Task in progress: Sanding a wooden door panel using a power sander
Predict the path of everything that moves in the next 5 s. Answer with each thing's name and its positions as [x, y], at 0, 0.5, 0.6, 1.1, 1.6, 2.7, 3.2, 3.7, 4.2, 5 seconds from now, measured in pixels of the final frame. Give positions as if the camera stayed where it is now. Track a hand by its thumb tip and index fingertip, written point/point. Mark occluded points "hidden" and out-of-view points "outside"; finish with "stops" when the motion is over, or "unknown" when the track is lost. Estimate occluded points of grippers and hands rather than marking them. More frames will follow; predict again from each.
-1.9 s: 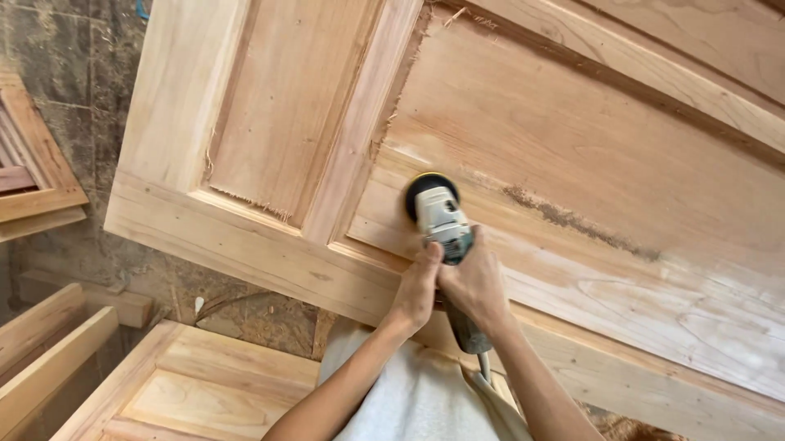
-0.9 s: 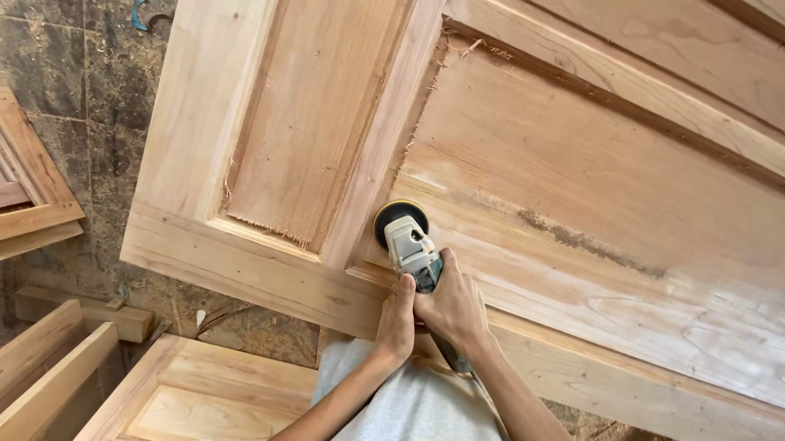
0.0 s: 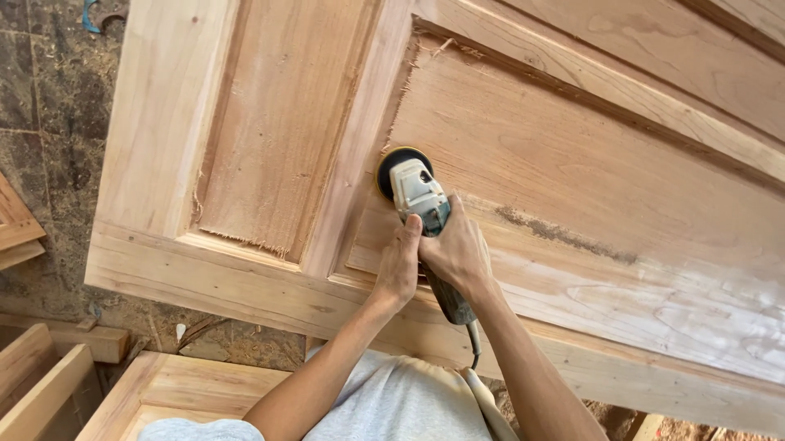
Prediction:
corded power sander with black and yellow disc: [433, 220] [476, 231] [496, 246] [459, 227] [445, 256] [557, 319] [558, 314] [591, 325] [451, 285] [606, 360]
left hand: [425, 211]/[435, 239] [490, 221]/[476, 250] [507, 240]/[485, 266] [457, 220]/[453, 255] [438, 251]/[438, 278] [564, 321]/[535, 337] [571, 314]/[539, 326] [606, 327]/[563, 339] [450, 282]/[442, 268] [611, 361]/[586, 391]
right hand: [405, 227]/[432, 211] [447, 235]/[477, 216] [471, 249]/[499, 231] [434, 232]/[455, 210] [416, 264]/[443, 248] [535, 319]/[553, 304] [535, 316]/[551, 298] [564, 321]/[572, 310] [431, 296]/[458, 263] [585, 362]/[597, 348]

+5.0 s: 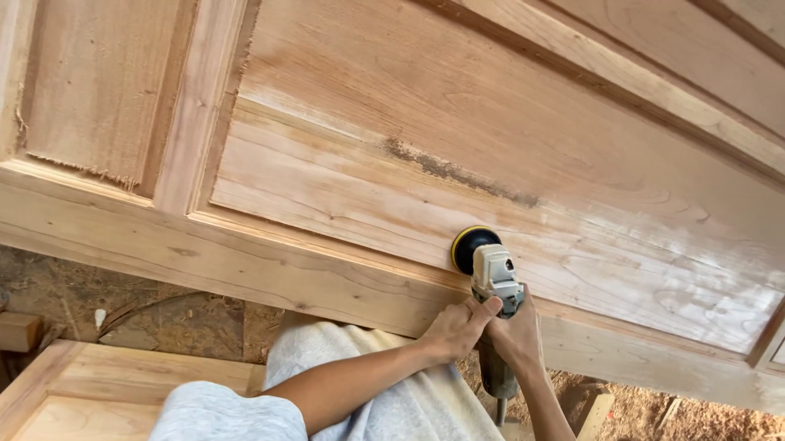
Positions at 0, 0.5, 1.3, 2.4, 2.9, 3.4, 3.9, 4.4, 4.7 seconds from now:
corded power sander with black and yellow disc: [499, 301] [421, 230] [429, 232] [572, 287] [583, 301] [577, 267] [546, 278] [390, 242] [422, 263]
left hand: [497, 298]/[479, 336] [419, 235]/[432, 267] [425, 226]/[431, 262] [601, 288]/[547, 295] [619, 303]/[561, 308] [601, 266]/[549, 270] [571, 273]/[523, 293] [373, 231]/[390, 251] [410, 269]/[424, 307]
right hand: [479, 305]/[497, 294] [393, 246]/[414, 215] [407, 243]/[424, 218] [556, 272]/[555, 279] [554, 289]/[564, 284] [558, 256]/[566, 255] [517, 266]/[528, 268] [361, 258]/[393, 227] [391, 279]/[422, 255]

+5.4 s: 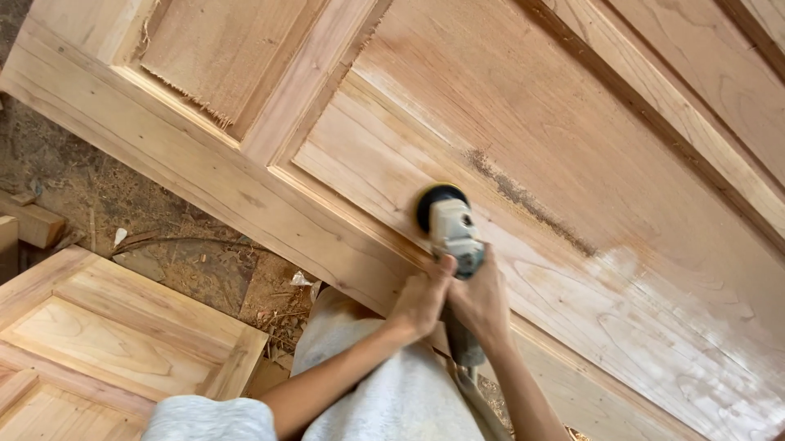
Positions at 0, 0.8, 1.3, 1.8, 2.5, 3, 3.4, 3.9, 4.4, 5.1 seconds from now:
corded power sander with black and yellow disc: [461, 260] [562, 331] [534, 291] [513, 235] [394, 129] [364, 135] [383, 120] [403, 86] [410, 64] [441, 25]
left hand: [465, 263]/[453, 294] [588, 338]/[541, 351] [544, 285]/[505, 295] [534, 228]/[498, 257] [388, 99]/[383, 156] [353, 104]/[359, 165] [374, 90]/[373, 153] [397, 44]/[389, 118] [406, 14]/[395, 102] outside/[420, 65]
right hand: [436, 266]/[465, 247] [534, 326]/[548, 314] [509, 285]/[545, 276] [490, 229]/[520, 223] [361, 112]/[398, 129] [331, 125]/[376, 133] [355, 108]/[394, 119] [374, 73]/[410, 89] [386, 55]/[421, 74] [412, 13]/[445, 38]

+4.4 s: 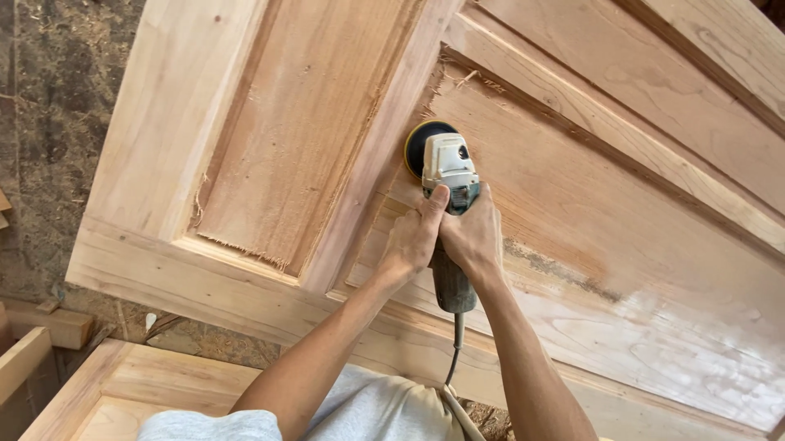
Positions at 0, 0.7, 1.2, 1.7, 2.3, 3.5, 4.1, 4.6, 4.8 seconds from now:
corded power sander with black and yellow disc: [453, 198] [478, 166] [479, 146] [493, 154] [530, 204] [482, 221] [566, 292] [557, 308] [586, 324]
left hand: [458, 185]/[437, 219] [487, 145]/[455, 186] [485, 126]/[454, 169] [502, 133]/[469, 174] [543, 189]/[513, 231] [501, 219]/[468, 246] [596, 290]/[543, 311] [590, 315]/[531, 323] [626, 329]/[564, 330]
right hand: [432, 197]/[458, 196] [452, 163]/[477, 165] [456, 139]/[482, 147] [469, 147]/[491, 158] [509, 196]/[515, 206] [461, 224]/[481, 217] [524, 272]/[533, 269] [534, 290]/[537, 293] [566, 309]/[565, 304]

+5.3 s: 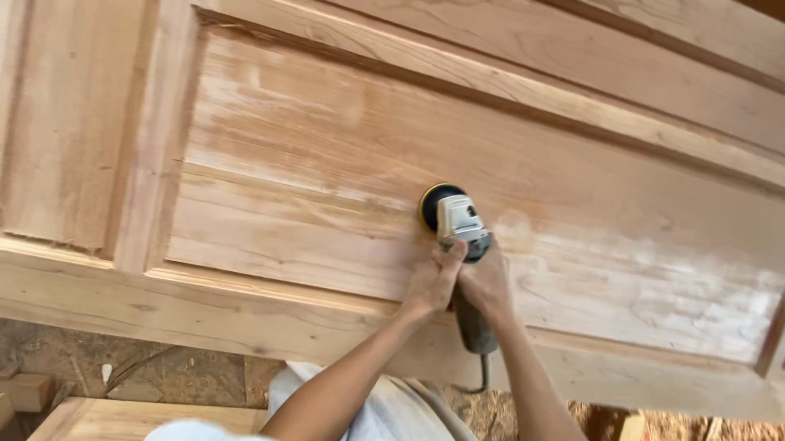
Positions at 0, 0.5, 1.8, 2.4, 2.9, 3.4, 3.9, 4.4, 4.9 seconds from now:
corded power sander with black and yellow disc: [467, 251] [514, 257] [397, 237] [406, 247] [427, 246] [533, 270] [519, 281] [463, 287] [525, 308]
left hand: [469, 240]/[453, 266] [509, 257]/[499, 268] [386, 218]/[394, 239] [393, 241]/[416, 246] [429, 231]/[409, 248] [552, 260]/[515, 277] [540, 272]/[506, 289] [466, 272]/[446, 292] [550, 305]/[517, 328]
right hand: [436, 244]/[473, 228] [495, 253]/[508, 246] [371, 237]/[402, 223] [382, 253]/[411, 237] [402, 248]/[423, 235] [465, 258]/[486, 248] [477, 268]/[493, 263] [440, 283]/[466, 276] [478, 286]/[501, 279]

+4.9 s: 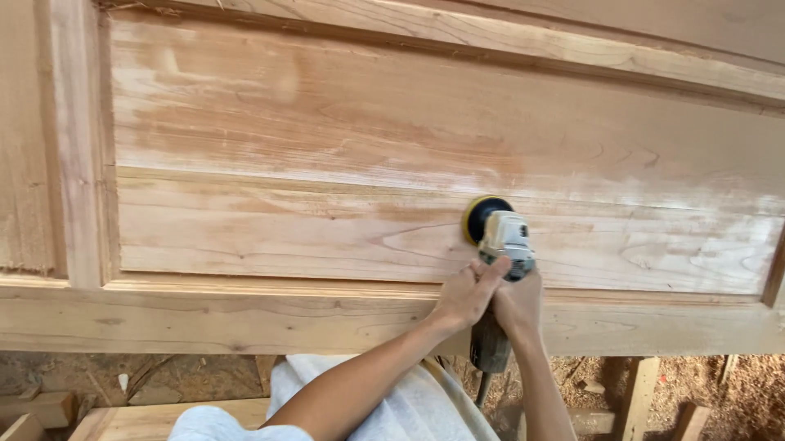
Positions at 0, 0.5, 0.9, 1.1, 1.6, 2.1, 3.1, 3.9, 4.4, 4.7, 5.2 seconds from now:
corded power sander with black and yellow disc: [503, 267] [329, 263] [267, 251] [310, 257] [324, 218] [308, 220] [322, 252] [510, 269] [487, 240] [412, 231] [405, 246]
left hand: [525, 261]/[501, 288] [314, 248]/[335, 249] [239, 243]/[275, 242] [279, 241]/[303, 252] [295, 204]/[320, 223] [284, 209]/[312, 231] [292, 241]/[324, 259] [518, 272]/[501, 294] [477, 226]/[469, 253] [406, 224]/[404, 247] [389, 232]/[400, 255]
right hand: [450, 251]/[477, 240] [300, 277]/[348, 243] [250, 269]/[288, 233] [286, 263]/[327, 240] [295, 221]/[341, 203] [277, 220]/[324, 202] [294, 258]/[334, 237] [491, 275]/[510, 257] [465, 240]/[496, 216] [386, 238]/[418, 216] [381, 245]/[398, 243]

